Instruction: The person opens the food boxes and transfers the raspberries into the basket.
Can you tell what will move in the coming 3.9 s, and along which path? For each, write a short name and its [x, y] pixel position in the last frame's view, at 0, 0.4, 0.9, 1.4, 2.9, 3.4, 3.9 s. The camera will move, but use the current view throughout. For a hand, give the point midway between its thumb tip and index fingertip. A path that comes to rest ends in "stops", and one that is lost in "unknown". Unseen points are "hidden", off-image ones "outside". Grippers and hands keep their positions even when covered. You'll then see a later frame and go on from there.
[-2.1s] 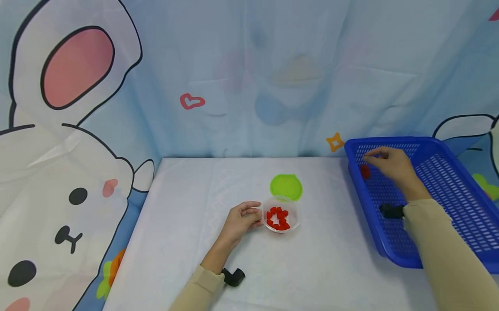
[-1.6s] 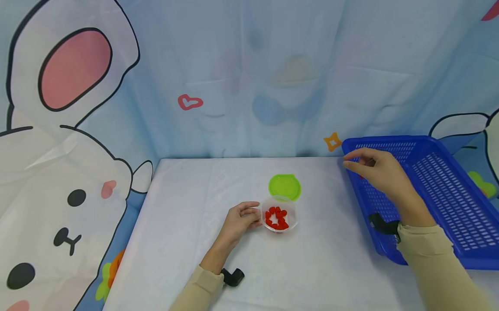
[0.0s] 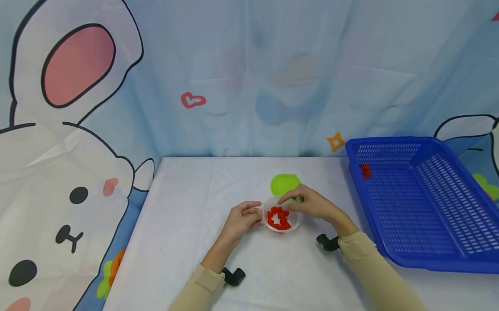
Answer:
red raspberry: [281, 215] [281, 215] [282, 215] [281, 214] [358, 168] [377, 164] [374, 170]
right hand: [295, 204] [292, 211] [296, 213] [293, 214] [368, 168] [385, 163] [386, 171]

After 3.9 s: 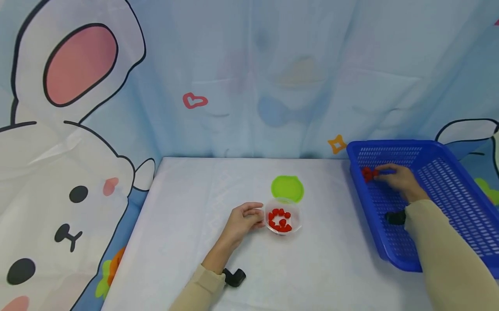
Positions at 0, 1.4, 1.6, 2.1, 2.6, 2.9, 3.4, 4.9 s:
red raspberry: [283, 222] [283, 222] [283, 222] [283, 222] [283, 222] [283, 222] [282, 222] [350, 167]
right hand: [387, 173] [317, 186] [308, 193] [296, 209] [294, 215] [294, 218] [295, 219] [361, 166]

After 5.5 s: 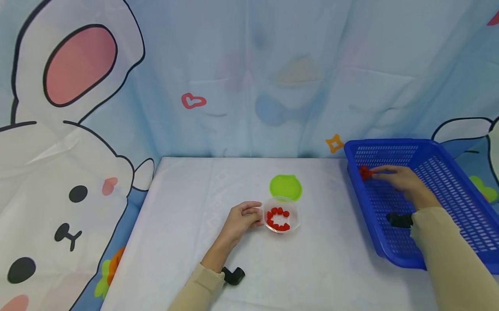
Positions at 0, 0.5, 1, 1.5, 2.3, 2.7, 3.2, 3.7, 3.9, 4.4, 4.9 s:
red raspberry: [368, 172] [369, 182] stops
red raspberry: [287, 227] [287, 227] [287, 227] [287, 227] [287, 227] [287, 227] [286, 226] [286, 223] [284, 219] [287, 209] [315, 187]
right hand: [382, 172] [381, 181] [365, 165] [330, 179] [297, 211] [297, 218] [298, 222] [297, 218] [298, 214] [301, 205] [329, 182]

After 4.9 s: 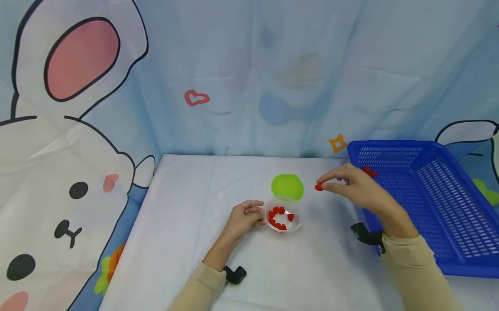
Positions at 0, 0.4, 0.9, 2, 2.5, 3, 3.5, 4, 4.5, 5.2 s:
red raspberry: [319, 187] [367, 164] [376, 176] hidden hidden hidden hidden hidden hidden hidden
right hand: [332, 183] [379, 159] [392, 174] [369, 160] [331, 176] [303, 203] [296, 221] [297, 223] [297, 224] [298, 219]

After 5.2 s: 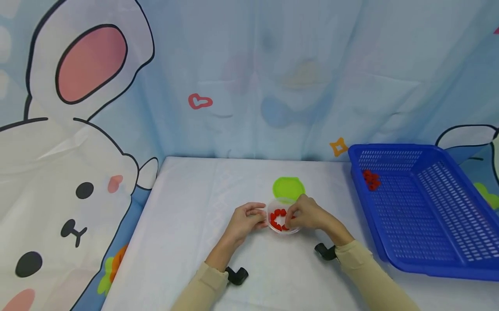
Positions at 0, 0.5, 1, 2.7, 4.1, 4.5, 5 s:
red raspberry: [287, 226] [289, 214] [327, 189] hidden hidden hidden hidden
right hand: [299, 221] [305, 211] [343, 185] [398, 160] [301, 203] [300, 212] [305, 217]

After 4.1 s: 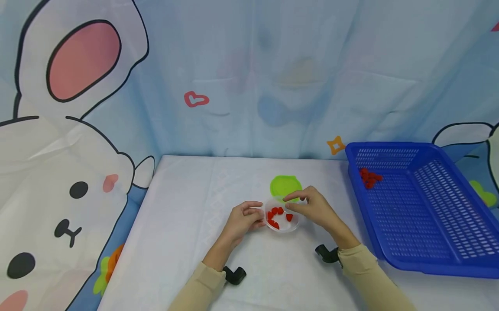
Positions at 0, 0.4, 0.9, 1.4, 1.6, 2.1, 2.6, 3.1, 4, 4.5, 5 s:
red raspberry: [289, 217] [289, 217] [289, 217] [284, 219] [282, 218] [286, 206] [324, 184] [380, 161] [379, 183] [380, 186] hidden
right hand: [298, 202] [297, 211] [302, 215] [296, 215] [295, 215] [301, 205] [338, 183] [391, 161] [394, 181] [386, 164] [342, 178]

